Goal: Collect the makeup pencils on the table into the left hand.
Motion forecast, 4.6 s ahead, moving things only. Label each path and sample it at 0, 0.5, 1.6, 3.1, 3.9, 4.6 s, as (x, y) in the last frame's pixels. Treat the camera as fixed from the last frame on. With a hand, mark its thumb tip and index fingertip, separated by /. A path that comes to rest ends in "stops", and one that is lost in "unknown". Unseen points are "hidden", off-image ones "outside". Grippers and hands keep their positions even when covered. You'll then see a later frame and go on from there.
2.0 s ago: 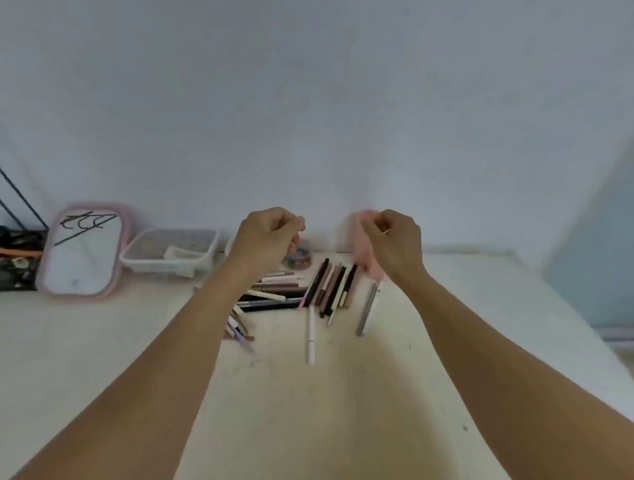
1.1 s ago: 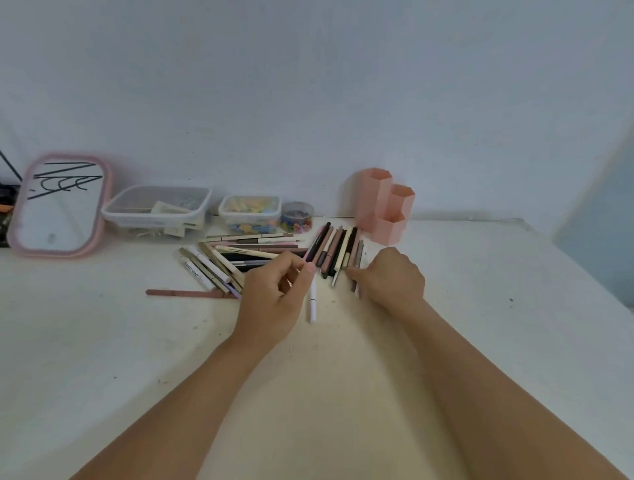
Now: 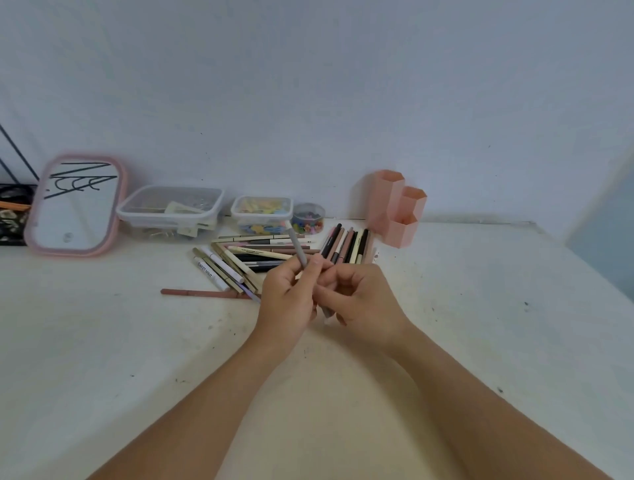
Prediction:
bunch of makeup pencils: hidden hidden hidden hidden (279, 245) (305, 259)
grey makeup pencil: (302, 259) (300, 248) (328, 284) (341, 271) (279, 213) (310, 245)
white makeup pencil: hidden (377, 262) (357, 288) (350, 290) (279, 244) (300, 256)
white makeup pencil: (326, 298) (326, 298) hidden hidden (326, 295) (353, 246)
left hand: (318, 252)/(333, 266) (292, 259)/(307, 275) (335, 274)/(362, 280) (355, 286)/(352, 271) (303, 246)/(300, 269) (319, 277)/(324, 301)
right hand: (312, 286)/(314, 298) (366, 278)/(384, 288) (365, 273)/(367, 276) (345, 260)/(333, 272) (319, 284)/(337, 293) (380, 236)/(370, 240)

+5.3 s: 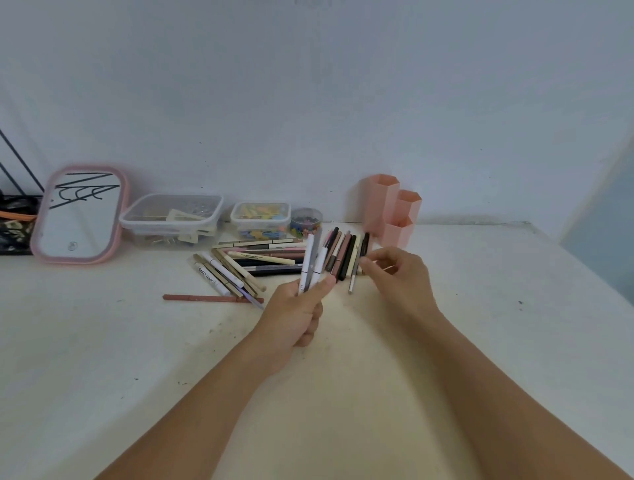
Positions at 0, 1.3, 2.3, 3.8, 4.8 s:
bunch of makeup pencils: (312, 267) (272, 256) (277, 260) (275, 255) (275, 254)
grey makeup pencil: (314, 257) (272, 240) hidden hidden hidden
dusty pink makeup pencil: hidden (330, 238) (287, 251) hidden hidden
black and gold makeup pencil: (364, 249) (364, 249) (371, 253) (282, 249) (279, 248)
lilac pencil with silver cap: (356, 270) (356, 270) (356, 270) (356, 270) (286, 244)
left hand: (334, 277)/(313, 297) (311, 252)/(306, 278) (313, 261)/(292, 293) (311, 264)/(287, 291) (325, 261)/(320, 279)
right hand: (364, 260)/(366, 263) (344, 276)/(331, 265) (376, 267)/(383, 267) (348, 278)/(363, 277) (302, 291)/(308, 310)

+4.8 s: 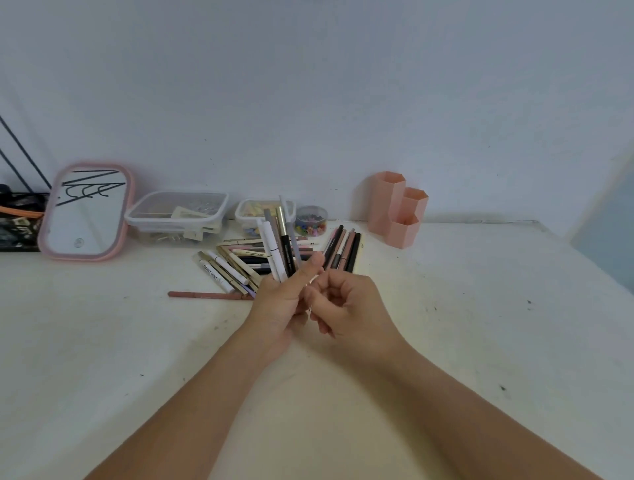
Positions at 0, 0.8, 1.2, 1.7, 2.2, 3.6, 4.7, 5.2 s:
bunch of makeup pencils: (280, 251) (282, 254) (287, 253) (270, 247) (278, 251) (287, 253) (291, 258) (296, 256)
lilac pencil with silver cap: (293, 240) (281, 237) (290, 236) (262, 225) hidden hidden hidden hidden
cream yellow makeup pencil: hidden hidden (368, 227) (318, 244) (290, 243) (296, 246) hidden (306, 244)
rose brown makeup pencil: (347, 249) (347, 249) (347, 249) hidden hidden (354, 263) (302, 253) (298, 253)
black makeup pencil: hidden (352, 250) (352, 250) (352, 250) (352, 250) (352, 250) (373, 262) (363, 252)
left hand: (331, 259)/(326, 277) (324, 263)/(302, 294) (320, 260)/(305, 292) (284, 234)/(316, 266) (309, 253)/(316, 274) (321, 258)/(318, 288) (327, 278)/(311, 287) (331, 258)/(317, 292)
right hand: (308, 289)/(314, 308) (356, 269)/(354, 266) (383, 251)/(383, 239) (329, 260)/(317, 252) (308, 285)/(310, 278) (370, 234)/(362, 244) (379, 271)/(360, 271) (373, 229)/(368, 226)

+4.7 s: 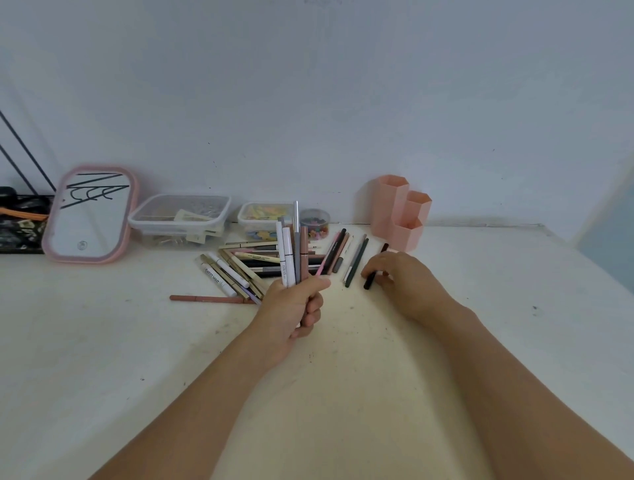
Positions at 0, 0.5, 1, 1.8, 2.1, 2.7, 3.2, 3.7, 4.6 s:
bunch of makeup pencils: (293, 262) (298, 260) (315, 271) (284, 260) (287, 260) (283, 259) (290, 261) (301, 266) (290, 260)
cream yellow makeup pencil: hidden (309, 248) (325, 250) hidden hidden hidden hidden hidden hidden
rose brown makeup pencil: (304, 257) (300, 257) (316, 267) (286, 256) (288, 256) (285, 254) (293, 256) (300, 258) hidden
black makeup pencil: (375, 266) (366, 256) (329, 278) (292, 251) (295, 251) (292, 249) (300, 254) hidden hidden
white pencil with grey cap: (342, 253) hidden hidden hidden hidden hidden (349, 260) (314, 274) hidden
left hand: (330, 282)/(314, 292) (334, 263)/(320, 297) (352, 295)/(333, 306) (321, 265)/(308, 288) (324, 264)/(308, 286) (322, 265)/(303, 290) (336, 269)/(324, 280) (336, 278)/(326, 295) (329, 263)/(315, 291)
right hand: (382, 276)/(363, 275) (376, 233)/(371, 230) (335, 255)/(326, 248) (339, 285)/(334, 254) (338, 285)/(336, 263) (343, 294)/(326, 296) (365, 235)/(361, 228) (338, 266)/(331, 249) (344, 284)/(346, 290)

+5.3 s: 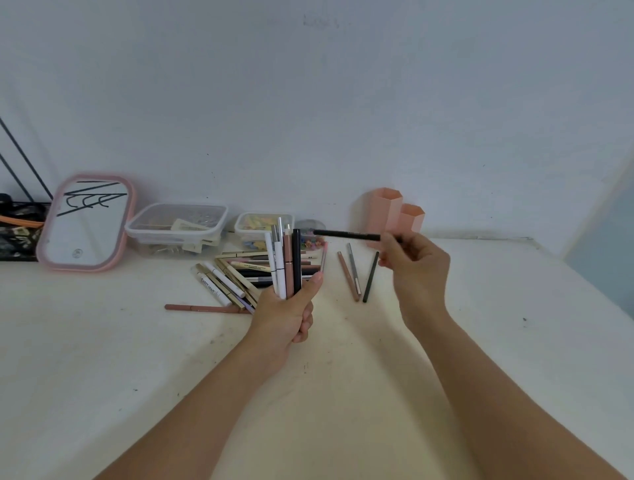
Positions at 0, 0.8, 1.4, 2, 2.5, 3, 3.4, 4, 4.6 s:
bunch of makeup pencils: (284, 271) (302, 277) (291, 275) (282, 268) (279, 272) (281, 270) (283, 272) (291, 273) (297, 274)
black makeup pencil: (352, 236) (314, 286) (302, 275) hidden hidden hidden hidden hidden hidden
dark green makeup pencil: (371, 277) (371, 277) (366, 271) (298, 241) (293, 255) (290, 259) (291, 261) hidden hidden
grey pencil with silver ends: (354, 268) (354, 268) (354, 268) (354, 268) (354, 268) (354, 268) (349, 272) (342, 243) (320, 250)
left hand: (325, 273)/(308, 299) (334, 290)/(326, 306) (333, 287)/(313, 303) (320, 268)/(313, 308) (319, 283)/(312, 300) (319, 277)/(312, 294) (323, 280)/(308, 297) (344, 295)/(314, 299) (328, 294)/(321, 301)
right hand: (388, 237)/(384, 239) (363, 261)/(367, 272) (376, 294)/(393, 296) (312, 279)/(307, 293) (304, 312)/(307, 319) (342, 285)/(350, 279) (359, 295)/(367, 305) (323, 273)/(324, 280) (317, 280)/(320, 296)

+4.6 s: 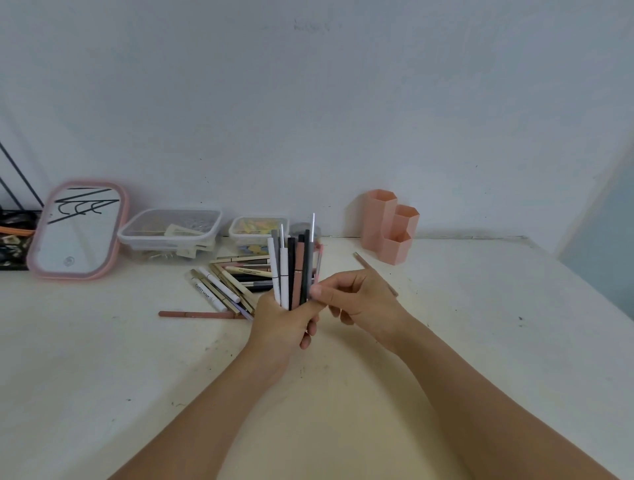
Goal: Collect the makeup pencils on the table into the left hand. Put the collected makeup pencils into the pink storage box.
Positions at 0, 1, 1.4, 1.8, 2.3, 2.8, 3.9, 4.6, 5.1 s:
pink hexagonal storage box: (388, 226) (388, 226) (388, 226) (388, 226) (388, 226) (386, 265) (392, 295) (390, 297) (398, 282)
bunch of makeup pencils: (292, 279) (273, 273) (285, 278) (271, 273) (272, 273) (288, 276) (474, 221) (427, 261) (427, 261)
grey pencil with silver ends: (310, 257) (285, 243) hidden hidden hidden hidden hidden hidden hidden
pink pencil with silver tip: (374, 274) (327, 247) (303, 277) (292, 272) hidden hidden hidden hidden hidden
left hand: (324, 298)/(317, 306) (325, 278)/(312, 298) (330, 290)/(315, 311) (311, 281)/(306, 301) (312, 288)/(300, 302) (320, 299)/(315, 311) (322, 320)/(330, 315) (320, 309)/(331, 313) (316, 299)/(314, 310)
right hand: (313, 284)/(316, 300) (318, 276)/(316, 281) (309, 302)/(307, 305) (307, 307)/(298, 308) (385, 265)/(401, 235) (380, 301)/(383, 320) (440, 205)/(446, 213) (394, 284)/(394, 266) (443, 275)/(479, 269)

